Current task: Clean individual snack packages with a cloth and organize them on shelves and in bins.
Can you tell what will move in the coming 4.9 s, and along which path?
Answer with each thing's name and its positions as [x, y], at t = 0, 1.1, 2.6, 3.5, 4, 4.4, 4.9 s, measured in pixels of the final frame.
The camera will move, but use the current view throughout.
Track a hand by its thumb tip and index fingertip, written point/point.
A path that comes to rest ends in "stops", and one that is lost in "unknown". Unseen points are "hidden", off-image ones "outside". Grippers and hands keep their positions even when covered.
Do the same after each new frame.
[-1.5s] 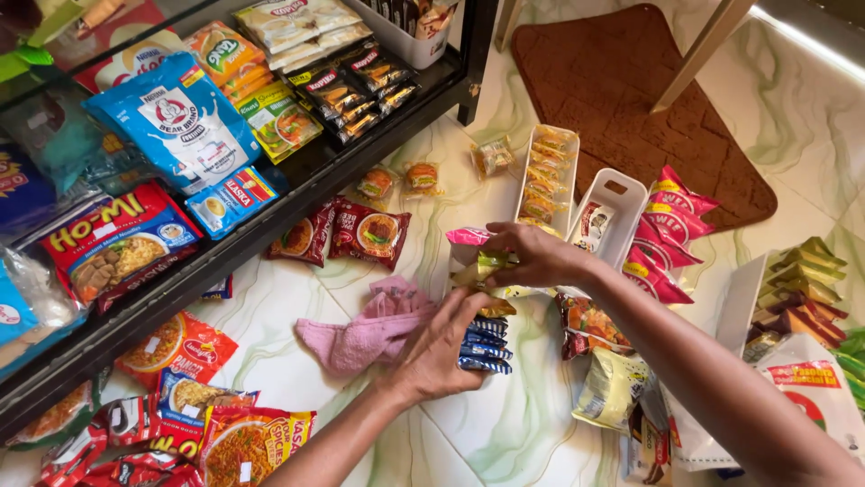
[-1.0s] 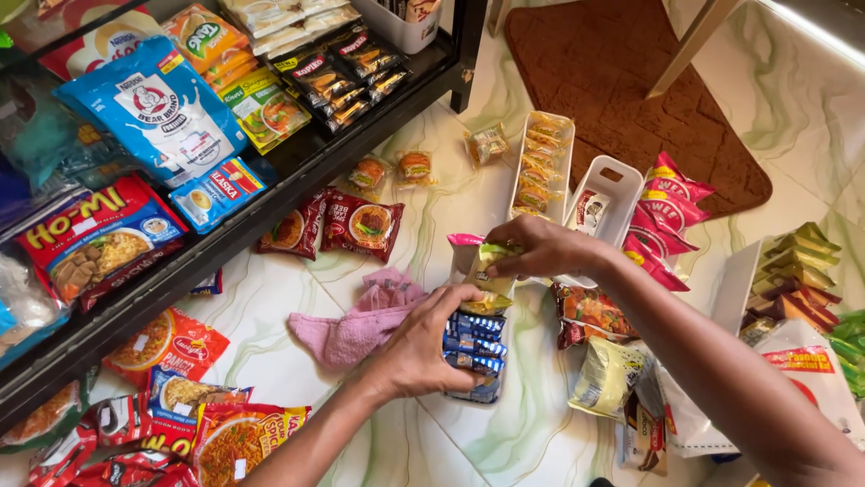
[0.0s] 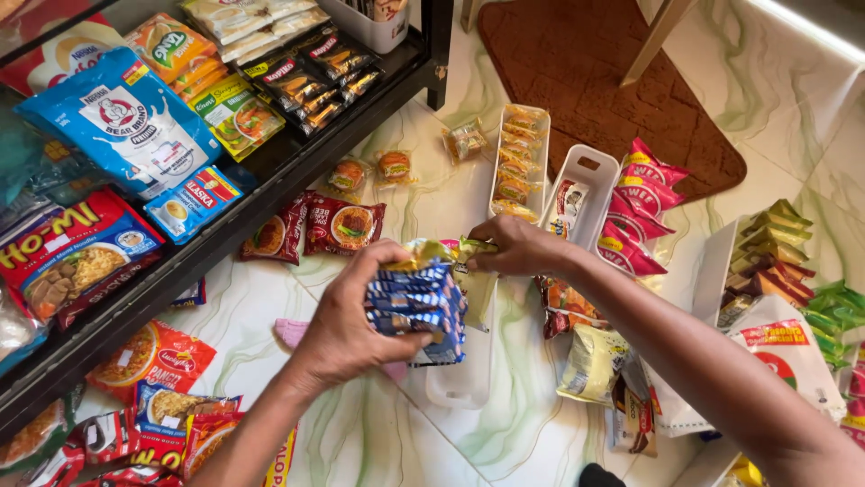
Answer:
pink cloth: [295, 334] [295, 334] [341, 363] [440, 385] [515, 372] [522, 400] [443, 443]
stack of blue cracker packs: [416, 304] [415, 230] [407, 239] stops
bunch of yellow-green and pink snack packets: [466, 250] [504, 250] [473, 206] stops
blue SkyFlakes cracker pack: hidden hidden [324, 296] [374, 367] [458, 445] [454, 368] [435, 329]
left hand: [429, 343]/[409, 258] [422, 267]/[455, 237] [305, 306]/[306, 295] [407, 408]/[411, 358] [475, 428]/[477, 377] [456, 370]/[466, 352] [429, 322]/[435, 309]
right hand: [473, 264]/[475, 252] [532, 216]/[512, 217] [377, 366]/[364, 346] [412, 406]/[401, 344] [485, 344]/[483, 330] [551, 315]/[510, 292] [445, 397]/[438, 358]

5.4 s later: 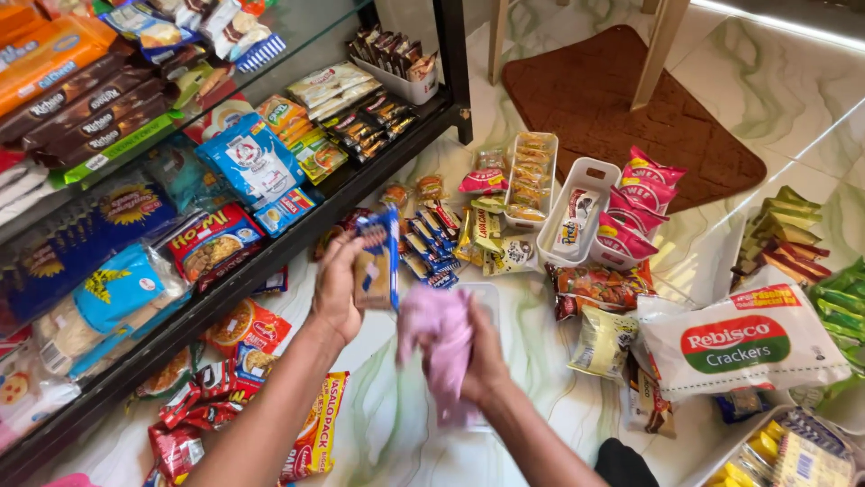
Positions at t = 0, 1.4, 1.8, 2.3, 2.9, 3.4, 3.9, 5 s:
pink cloth: [439, 338] [543, 324] stops
long white plastic bin: [473, 358] [473, 358] [473, 358] [473, 358] [473, 358] [473, 358] [473, 358] [428, 374]
blue SkyFlakes cracker pack: [377, 260] [468, 289] [464, 236] [502, 251] [482, 301] [483, 309] [382, 311] [382, 311]
left hand: [360, 242]/[363, 235] [450, 302]/[445, 275] [431, 297]/[430, 276] [467, 300]/[471, 280] [445, 329]/[440, 306] [441, 318]/[435, 280] [439, 330]/[430, 291] [429, 301]/[421, 261]
right hand: [461, 299]/[431, 305] [482, 265]/[481, 262] [464, 235]/[465, 229] [495, 253]/[496, 241] [464, 296]/[464, 285] [467, 292]/[461, 285] [467, 320]/[479, 298] [445, 389]/[430, 354]

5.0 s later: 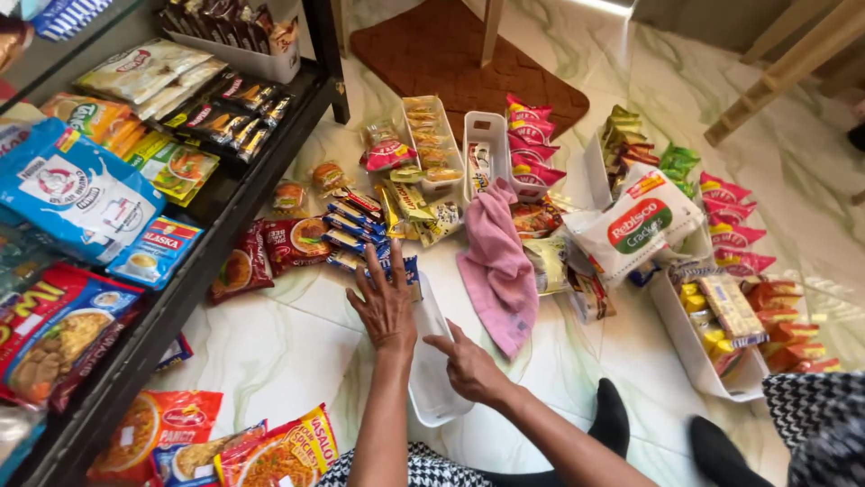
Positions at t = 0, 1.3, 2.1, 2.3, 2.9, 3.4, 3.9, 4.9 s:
pink cloth: [497, 268] [497, 268] [499, 264] [508, 274] [490, 305] [477, 285] [485, 303] [492, 318]
long white plastic bin: [432, 358] [376, 341] [394, 384] stops
stack of blue cracker packs: [357, 233] [380, 231] [516, 311] [541, 348] stops
brown and white snack pack: hidden hidden [462, 303] [459, 303] [441, 328] [495, 350] [499, 350] [455, 286]
left hand: [404, 286]/[391, 243] [325, 317]/[280, 274] [448, 296]/[424, 275] [452, 305]/[426, 279] [442, 332]/[425, 321] [487, 347]/[476, 319] [511, 345]/[494, 310] [435, 298]/[446, 281]
right hand: [458, 364]/[426, 338] [392, 308]/[359, 260] [508, 316]/[492, 288] [508, 328]/[503, 308] [508, 306]/[493, 282] [501, 273]/[491, 258] [497, 290]/[496, 274] [499, 322]/[501, 309]

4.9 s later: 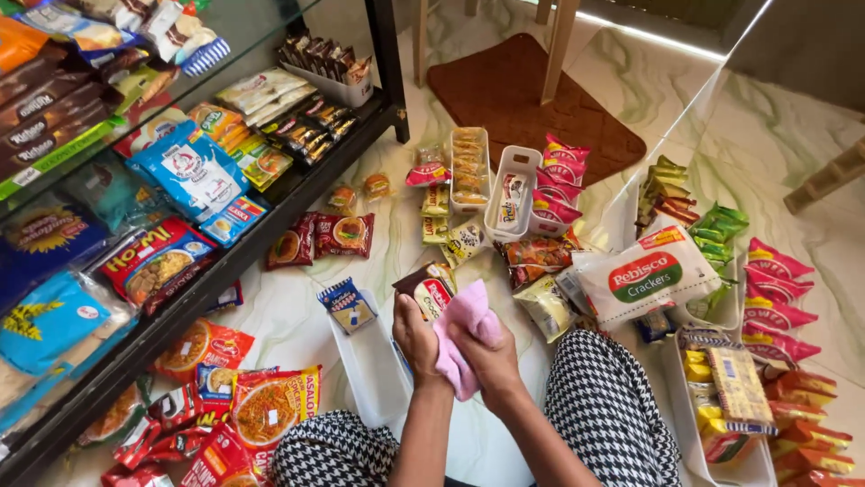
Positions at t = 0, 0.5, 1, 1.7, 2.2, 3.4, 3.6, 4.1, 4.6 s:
pink cloth: [466, 331] [494, 333] [492, 327] [492, 327] [492, 327] [493, 322] [482, 312] [439, 314] [475, 301]
stack of blue cracker packs: [426, 340] [426, 340] [426, 340] [426, 340] [385, 293] [395, 322] stops
brown and white snack pack: [427, 292] [406, 298] [367, 306] [346, 315] stops
blue SkyFlakes cracker pack: hidden hidden hidden hidden hidden [444, 298] [436, 295] [435, 326] [448, 327]
left hand: [403, 297]/[420, 286] [387, 304]/[390, 292] [343, 314]/[341, 300] [327, 319]/[312, 301] [331, 314]/[314, 291] [442, 317]/[425, 284] [438, 311]/[421, 291] [446, 343]/[448, 327] [436, 335]/[442, 315]
right hand: [453, 330]/[460, 320] [487, 328]/[503, 310] [376, 311]/[383, 301] [366, 319]/[361, 291] [409, 362]/[397, 310] [483, 345]/[476, 315] [483, 336]/[480, 312] [434, 341]/[428, 323] [485, 288]/[479, 286]

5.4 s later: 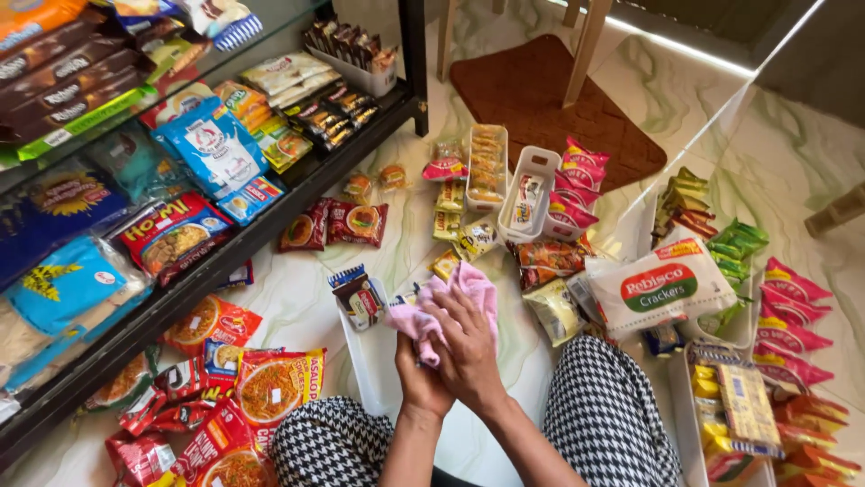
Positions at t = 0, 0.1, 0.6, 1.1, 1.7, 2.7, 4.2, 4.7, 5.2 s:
pink cloth: [446, 306] [445, 300] [479, 312] [479, 312] [479, 312] [479, 312] [493, 311] [439, 299] [447, 303]
blue SkyFlakes cracker pack: [428, 349] [421, 335] [403, 319] [362, 300] [346, 272] [352, 281] stops
blue SkyFlakes cracker pack: hidden hidden hidden hidden hidden hidden [434, 301] [413, 310] [426, 314]
left hand: [403, 323]/[432, 307] [393, 321]/[422, 306] [363, 312]/[396, 289] [315, 317]/[335, 299] [340, 309]/[314, 286] [343, 313]/[322, 297] [426, 303]/[419, 282] [446, 323]/[444, 299] [453, 322]/[456, 297]
right hand: [435, 335]/[425, 305] [448, 321]/[441, 296] [420, 348]/[411, 309] [367, 314]/[360, 296] [350, 274]/[346, 258] [359, 276]/[362, 264] [500, 311]/[494, 297] [441, 315]/[445, 287] [451, 324]/[455, 292]

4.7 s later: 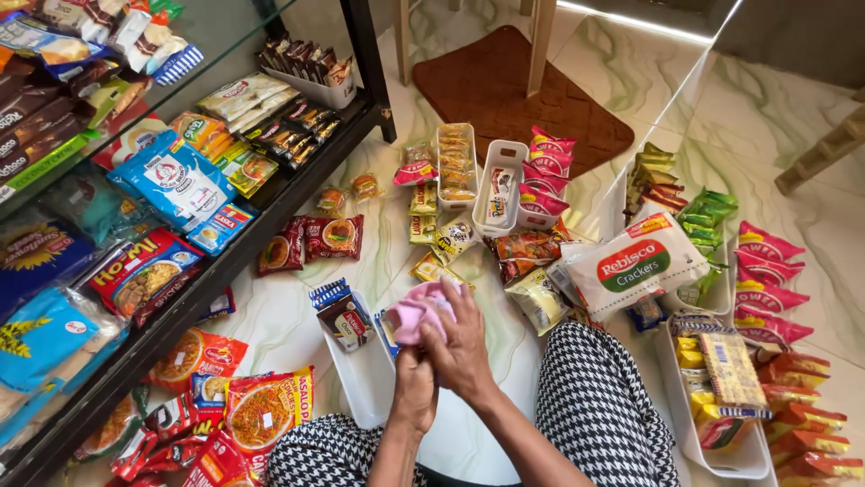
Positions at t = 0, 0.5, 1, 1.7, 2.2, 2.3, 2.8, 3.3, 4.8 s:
pink cloth: [424, 310] [432, 314] [479, 298] [426, 305] [481, 303] [481, 303] [481, 303] [481, 303] [479, 320]
blue SkyFlakes cracker pack: [397, 325] [410, 327] [423, 330] [424, 349] [414, 323] [408, 320] [338, 293] [325, 291] [337, 316]
left hand: [431, 335]/[429, 310] [439, 334]/[440, 308] [437, 333]/[399, 308] [414, 326]/[426, 308] [378, 317]/[390, 297] [368, 313]/[381, 292] [306, 314]/[296, 300] [333, 334]/[314, 322] [426, 325]/[418, 307]
right hand: [425, 328]/[427, 299] [435, 337]/[436, 304] [474, 294]/[478, 277] [436, 319]/[435, 294] [432, 357]/[409, 308] [413, 361]/[392, 317] [351, 290]/[337, 276] [338, 285]/[323, 273] [488, 324]/[482, 307]

